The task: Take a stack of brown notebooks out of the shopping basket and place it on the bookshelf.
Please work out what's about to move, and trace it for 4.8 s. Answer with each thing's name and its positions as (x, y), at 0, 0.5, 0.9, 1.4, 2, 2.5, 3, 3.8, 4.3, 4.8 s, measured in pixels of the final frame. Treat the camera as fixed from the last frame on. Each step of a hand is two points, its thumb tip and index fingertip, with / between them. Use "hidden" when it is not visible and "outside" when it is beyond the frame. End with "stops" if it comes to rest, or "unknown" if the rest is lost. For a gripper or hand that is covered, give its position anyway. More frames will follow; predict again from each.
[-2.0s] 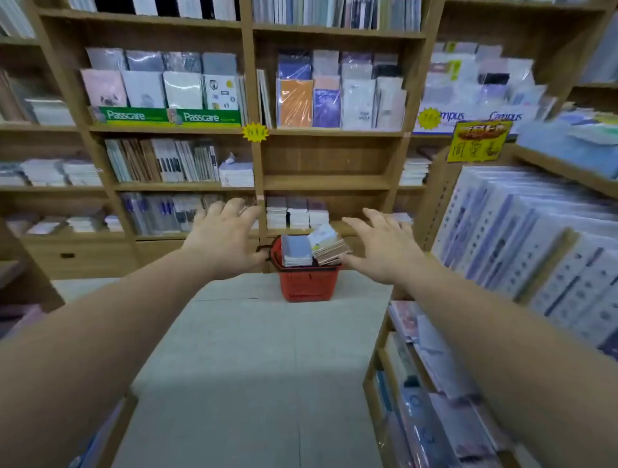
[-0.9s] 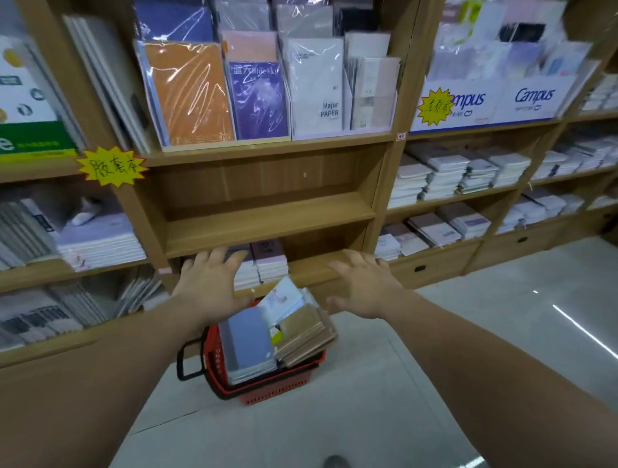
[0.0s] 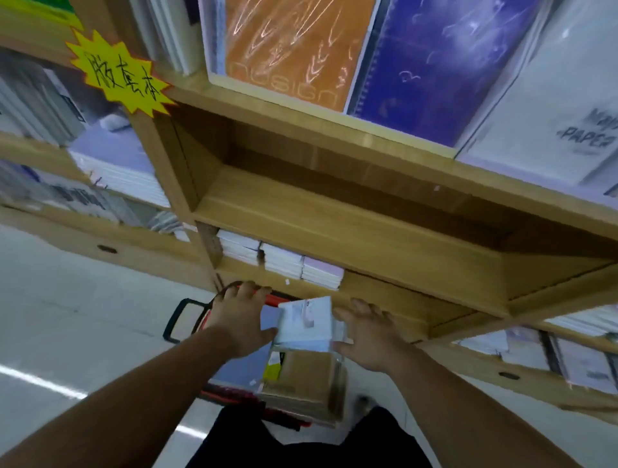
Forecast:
brown Truenes notebook stack: (304, 381) (304, 381) (304, 381) (295, 379) (296, 384) (294, 382) (300, 395) (304, 411) (310, 418) (329, 405)
left hand: (277, 325)/(267, 282) (328, 381)/(291, 357) (332, 437)/(294, 423) (317, 391)/(282, 395) (318, 399)/(284, 403) (315, 395)/(281, 401) (323, 413)/(285, 418) (317, 434)/(283, 434) (310, 447)/(285, 439) (335, 431)/(311, 418)
right hand: (331, 341)/(333, 304) (359, 341)/(340, 316) (351, 396)/(334, 370) (321, 378)/(310, 363) (322, 386)/(311, 365) (313, 377)/(304, 352) (316, 384)/(303, 362) (323, 402)/(311, 378) (330, 410)/(321, 387) (362, 394)/(349, 375)

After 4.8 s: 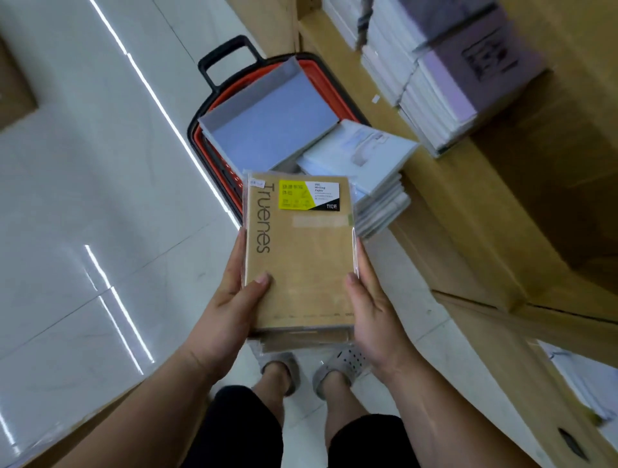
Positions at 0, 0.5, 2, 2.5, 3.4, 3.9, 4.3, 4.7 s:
brown Truenes notebook stack: (300, 254) (455, 207) (505, 189) (502, 168) (499, 161) (500, 171) (502, 164) (502, 165)
left hand: (265, 272)/(244, 225) (403, 202)/(413, 138) (454, 212)/(508, 162) (451, 185)/(500, 146) (419, 180)/(447, 172) (455, 189)/(471, 181) (459, 180)/(509, 148) (479, 172)/(514, 147)
right hand: (348, 272)/(352, 235) (501, 253)/(538, 213) (467, 219)/(538, 198) (454, 204)/(518, 177) (516, 193)/(526, 177) (505, 194)/(526, 181) (514, 183)/(532, 174) (491, 185)/(539, 174)

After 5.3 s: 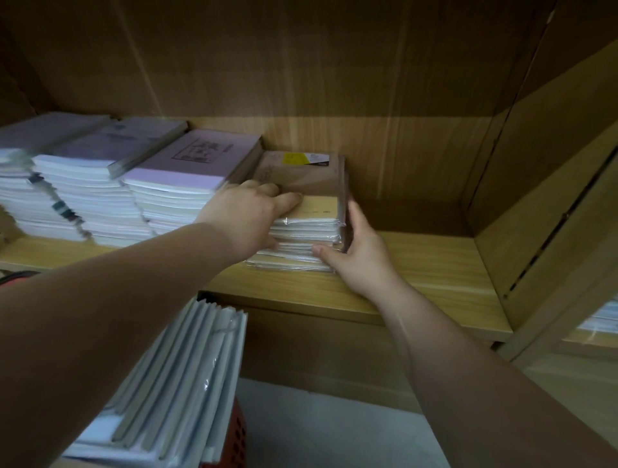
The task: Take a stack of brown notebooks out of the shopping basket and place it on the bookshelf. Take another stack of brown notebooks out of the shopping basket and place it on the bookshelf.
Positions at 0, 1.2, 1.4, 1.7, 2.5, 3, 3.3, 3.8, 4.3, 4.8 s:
brown Truenes notebook stack: (301, 203) (295, 242) stops
brown notebook stack with green hexagon: hidden outside outside outside outside (31, 218) (275, 171) (290, 178) (301, 178) (304, 176)
left hand: (281, 239)/(299, 187) outside outside outside unknown
right hand: (310, 250)/(347, 198) outside/(116, 466) outside/(144, 464) outside/(150, 467) outside (125, 243)/(152, 189) (320, 180)/(339, 158) (311, 190)/(334, 176) (327, 229)/(341, 207) (312, 258)/(326, 229)

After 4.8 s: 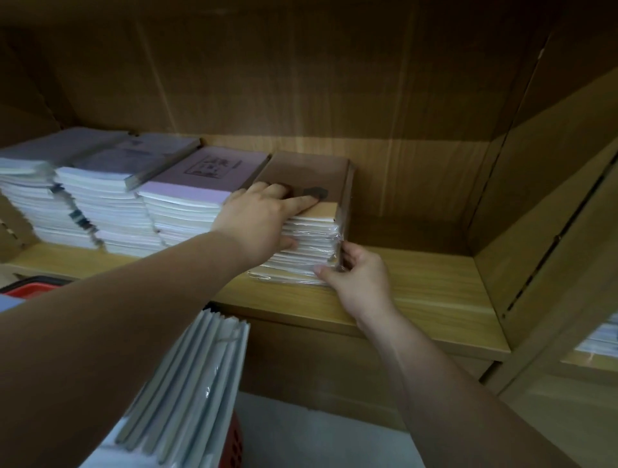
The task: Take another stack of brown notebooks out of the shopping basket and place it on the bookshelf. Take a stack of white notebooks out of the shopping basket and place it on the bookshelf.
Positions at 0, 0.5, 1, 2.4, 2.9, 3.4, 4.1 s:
white notebook stack with blue cartoon cover: (159, 381) (159, 381) (68, 350) (48, 427) (30, 463) (187, 275) (420, 275)
left hand: (300, 239)/(316, 185) (223, 258)/(215, 235) (30, 382)/outside (54, 462)/(16, 394) outside (170, 329)/(74, 217) (397, 271)/(375, 233)
right hand: (312, 272)/(327, 244) (304, 261)/(346, 239) (141, 269)/(182, 232) (124, 374)/(117, 321) (98, 418)/(79, 345) (285, 315)/(274, 237) (470, 282)/(487, 252)

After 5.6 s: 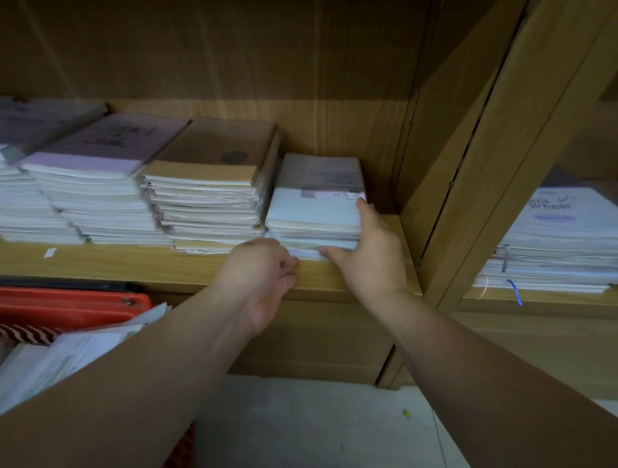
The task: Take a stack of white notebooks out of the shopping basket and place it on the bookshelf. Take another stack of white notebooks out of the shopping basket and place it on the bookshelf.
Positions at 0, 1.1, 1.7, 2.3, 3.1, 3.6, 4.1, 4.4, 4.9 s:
white notebook stack with blue cartoon cover: (317, 203) (317, 201) (307, 222) stops
white notebook stack with green picture cover: (72, 357) (72, 357) (72, 357) (79, 405) outside (229, 154) (335, 153) (326, 169) (316, 172)
left hand: (293, 268)/(295, 252) (289, 230)/(276, 208) (72, 314)/(73, 281) (8, 451)/outside outside (188, 164)/(182, 106) (305, 142)/(295, 121) (316, 169)/(294, 143) (285, 214)/(277, 168)
right hand: (321, 247)/(359, 196) (345, 197)/(342, 185) (136, 263)/(146, 250) (91, 340)/(95, 330) (66, 295)/(71, 223) (290, 156)/(298, 119) (346, 166)/(366, 145) (337, 187)/(352, 170) (330, 197)/(353, 168)

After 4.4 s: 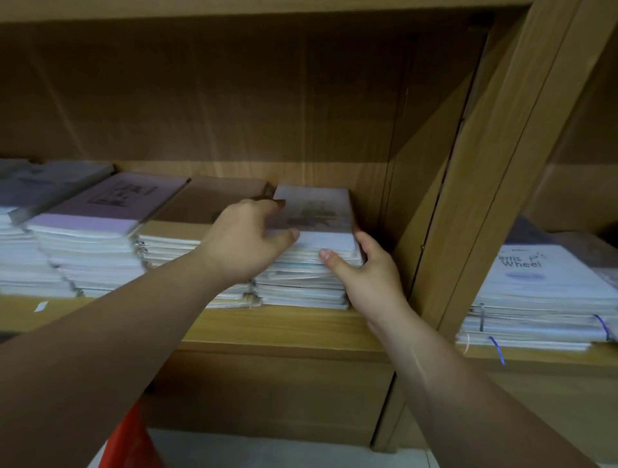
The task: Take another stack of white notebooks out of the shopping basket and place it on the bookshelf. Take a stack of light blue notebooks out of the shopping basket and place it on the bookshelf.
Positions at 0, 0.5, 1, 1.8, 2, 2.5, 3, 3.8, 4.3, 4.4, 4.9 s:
left hand: (298, 230)/(280, 205) (271, 271)/(264, 226) (268, 259)/(259, 225) (175, 285)/(173, 234) outside outside outside outside outside outside unknown
right hand: (318, 247)/(333, 231) (312, 257)/(335, 226) (315, 253)/(325, 226) (192, 220)/(208, 186) outside/(18, 308) outside outside outside outside outside outside

